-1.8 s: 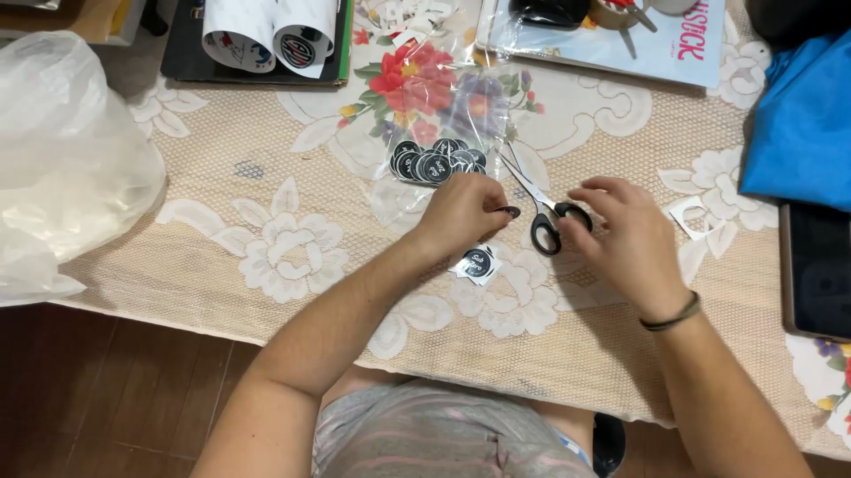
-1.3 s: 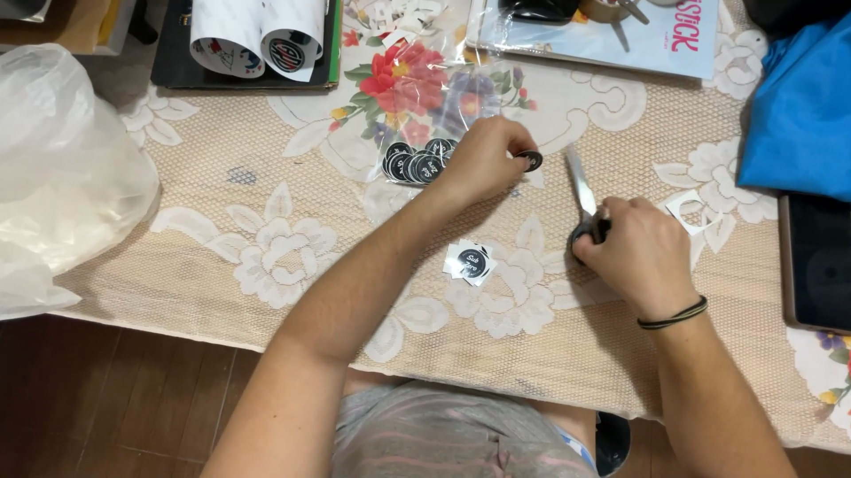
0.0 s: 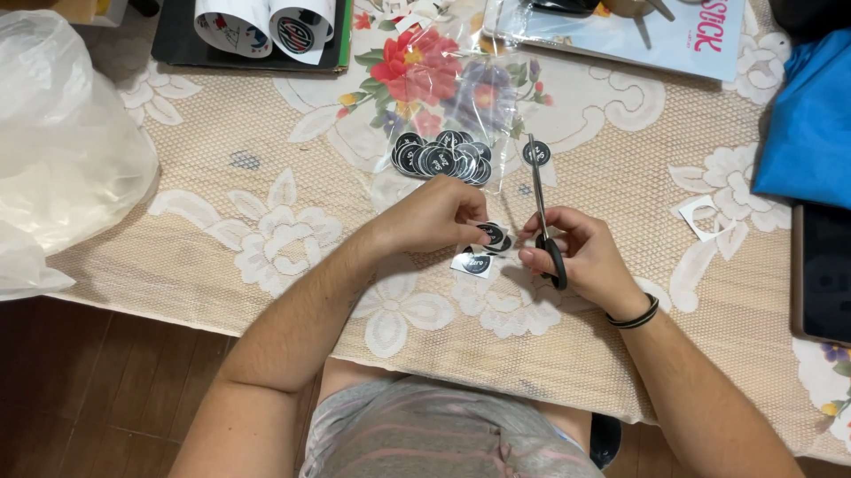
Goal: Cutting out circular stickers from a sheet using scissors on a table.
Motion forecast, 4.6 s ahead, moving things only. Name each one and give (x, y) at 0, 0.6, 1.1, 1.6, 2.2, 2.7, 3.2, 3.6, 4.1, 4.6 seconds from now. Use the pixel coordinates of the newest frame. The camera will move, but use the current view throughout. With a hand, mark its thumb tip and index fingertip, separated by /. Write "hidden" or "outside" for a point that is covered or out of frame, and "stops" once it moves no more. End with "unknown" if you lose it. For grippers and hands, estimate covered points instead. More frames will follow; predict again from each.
black-handled scissors: (544, 228) (534, 230) (542, 222) (563, 214) (573, 216) (578, 217) (628, 205) (650, 207) (661, 216) (663, 220)
round black sticker on white backing: (488, 235) (488, 228) (495, 231) (516, 218) (513, 228) (523, 216) (581, 176) (639, 146) (652, 156) (654, 157)
left hand: (484, 243)/(479, 230) (478, 236)/(476, 237) (486, 242)/(486, 238) (499, 222)/(489, 197) (521, 237)/(523, 219) (537, 224)/(535, 211) (587, 176)/(581, 169) (656, 138)/(647, 140) (662, 150)/(659, 145) (666, 147)/(655, 162)
right hand: (521, 258)/(527, 230) (512, 261)/(519, 239) (509, 244)/(523, 226) (524, 230)/(545, 219) (528, 231)/(554, 223) (533, 228)/(556, 222) (567, 218)/(598, 208) (584, 239)/(606, 224) (596, 243)/(612, 237) (601, 239)/(617, 242)

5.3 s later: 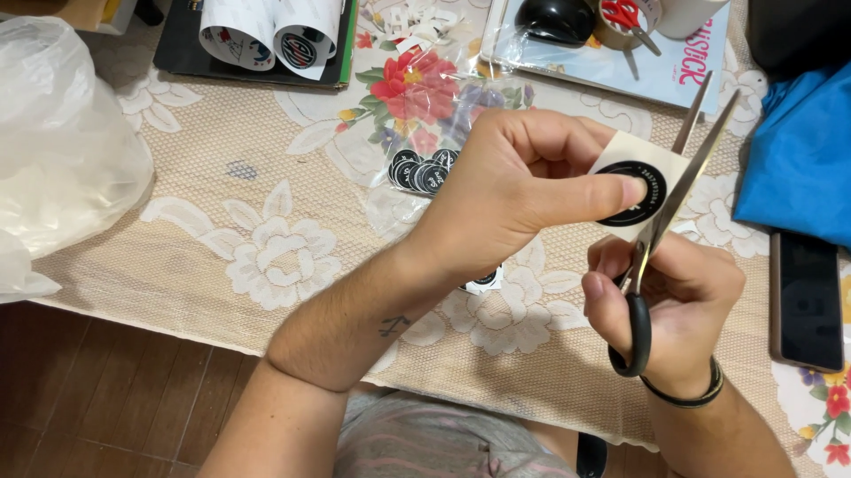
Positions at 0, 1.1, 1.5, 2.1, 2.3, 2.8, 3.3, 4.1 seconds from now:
black-handled scissors: (642, 251) (648, 239) (650, 241) (650, 241) (648, 240) (643, 238) (642, 243) (658, 236)
left hand: (642, 188)/(596, 210) (655, 184)/(643, 204) (655, 189)/(645, 215) (653, 188)/(644, 213) (651, 189)/(644, 208) (645, 187)/(610, 224) (634, 194)/(628, 184) (652, 195)/(655, 189)

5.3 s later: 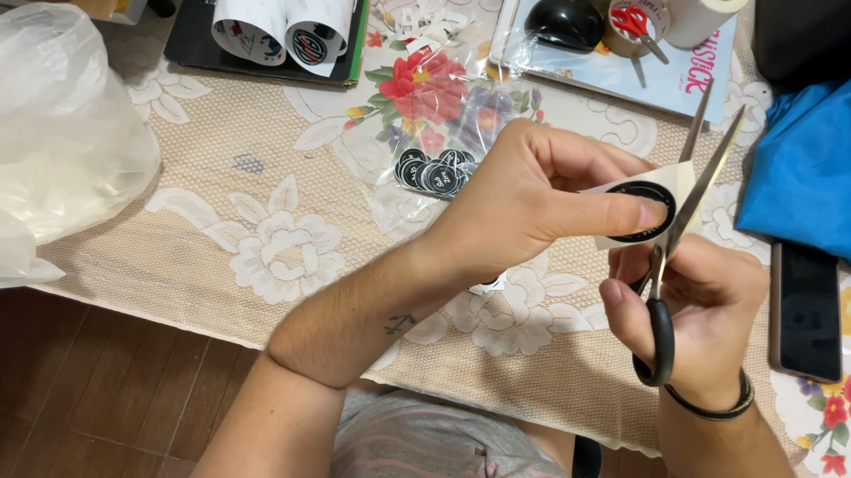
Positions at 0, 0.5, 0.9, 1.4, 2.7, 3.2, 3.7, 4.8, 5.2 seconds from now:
black-handled scissors: (662, 252) (658, 257) (658, 260) (662, 270) (660, 248) (663, 249) (668, 256) (675, 263) (663, 254)
round black sticker on white backing: (640, 211) (628, 213) (620, 217) (615, 224) (646, 196) (649, 197) (643, 198) (651, 196) (642, 204)
left hand: (655, 216)/(658, 206) (645, 221)/(638, 213) (636, 227)/(629, 221) (636, 233)/(621, 234) (664, 194)/(645, 228) (667, 196)/(653, 221) (663, 197)/(577, 229) (667, 204)/(649, 224) (668, 204)/(645, 243)
right hand: (607, 275)/(627, 288) (609, 284)/(622, 285) (609, 290)/(627, 292) (613, 299)/(633, 309) (600, 269)/(618, 278) (605, 266)/(620, 281) (614, 276)/(634, 288) (616, 276)/(633, 283) (605, 269)/(622, 283)

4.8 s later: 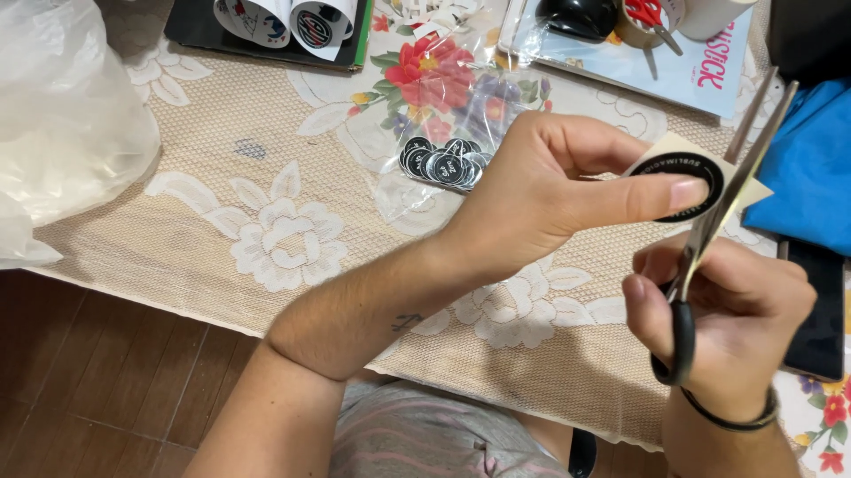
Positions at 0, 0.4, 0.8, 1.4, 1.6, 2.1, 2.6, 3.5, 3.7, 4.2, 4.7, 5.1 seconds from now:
black-handled scissors: (690, 258) (678, 248) (683, 249) (680, 254) (680, 259) (680, 270) (678, 274) (680, 281) (679, 283) (681, 290) (695, 254) (692, 252)
round black sticker on white backing: (677, 186) (667, 194) (668, 204) (661, 205) (658, 208) (651, 215) (647, 219) (645, 238) (641, 239) (640, 242) (694, 197) (680, 199)
left hand: (694, 194)/(672, 215) (696, 195)/(668, 235) (688, 207)/(683, 217) (682, 209)/(682, 206) (678, 218)/(674, 215) (665, 227)/(671, 215) (663, 231)/(662, 224) (661, 247)/(661, 247) (659, 249)/(651, 249) (665, 252)/(643, 258) (704, 204)/(702, 214) (687, 201)/(670, 225)
right hand: (629, 270)/(645, 277) (619, 262)/(634, 277) (621, 265)/(636, 271) (624, 272)/(646, 285) (626, 278)/(642, 278) (629, 290)/(644, 290) (624, 291)/(645, 300) (626, 298)/(651, 310) (627, 303)/(649, 305) (631, 312)/(651, 314) (630, 261)/(648, 277) (629, 274)/(643, 283)

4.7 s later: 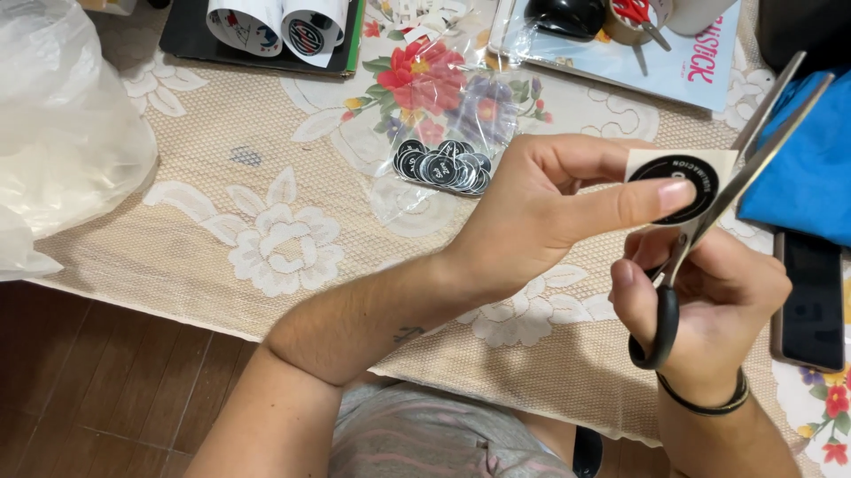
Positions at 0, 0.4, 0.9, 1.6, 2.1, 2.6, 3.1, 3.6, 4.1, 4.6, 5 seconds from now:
black-handled scissors: (682, 246) (678, 244) (676, 243) (678, 256) (695, 250) (681, 249) (684, 257) (684, 267) (686, 275) (673, 233) (679, 235)
round black sticker on white backing: (673, 189) (661, 191) (658, 190) (654, 199) (679, 188) (660, 201) (660, 208) (653, 214) (645, 222) (654, 176) (656, 195)
left hand: (681, 195)/(682, 205) (668, 193)/(653, 217) (666, 189)/(655, 213) (660, 204)/(614, 227) (676, 200)/(686, 180) (669, 202)/(668, 208) (668, 212)/(672, 209) (664, 221)/(654, 223) (654, 229)/(652, 218) (669, 187)/(675, 176) (673, 207)/(659, 218)
right hand: (619, 255)/(638, 271) (617, 268)/(633, 276) (614, 264)/(634, 271) (623, 279)/(642, 285) (633, 272)/(647, 273) (619, 271)/(636, 278) (628, 280)/(644, 284) (630, 287)/(649, 295) (634, 297)/(658, 305) (616, 253)/(631, 264) (618, 260)/(643, 271)

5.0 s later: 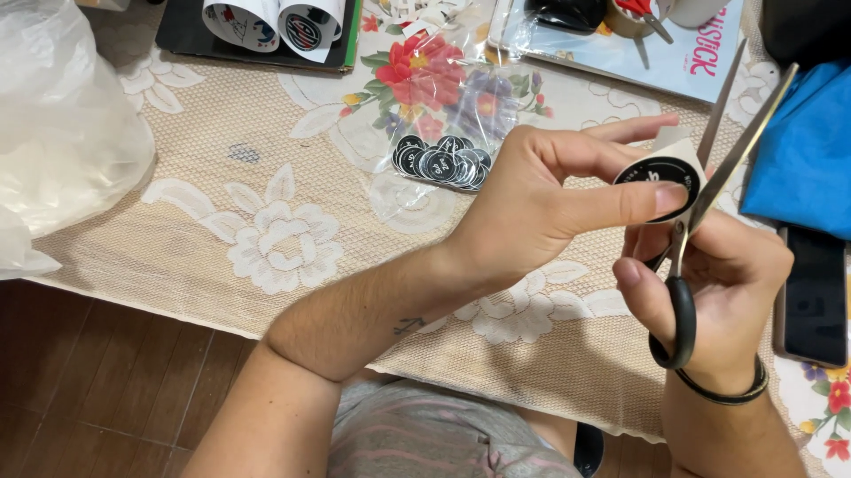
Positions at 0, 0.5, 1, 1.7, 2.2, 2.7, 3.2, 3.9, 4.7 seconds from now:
black-handled scissors: (681, 231) (684, 243) (684, 253) (689, 256) (674, 239) (674, 240) (676, 241) (673, 238) (680, 258)
round black sticker on white backing: (657, 190) (656, 197) (649, 201) (657, 208) (654, 190) (652, 194) (650, 194) (649, 191) (644, 205)
left hand: (675, 202)/(660, 214) (672, 212)/(668, 206) (663, 215)/(663, 209) (669, 229)/(676, 197) (667, 191)/(666, 197) (671, 192)/(662, 208) (670, 194)/(654, 210) (665, 191)/(658, 203) (660, 214)/(654, 212)
right hand: (619, 256)/(644, 267) (629, 268)/(646, 274) (627, 274)/(649, 286) (630, 279)/(650, 284) (618, 264)/(630, 270) (617, 262)/(636, 273) (618, 265)/(636, 272) (616, 260)/(634, 268) (626, 281)/(647, 289)

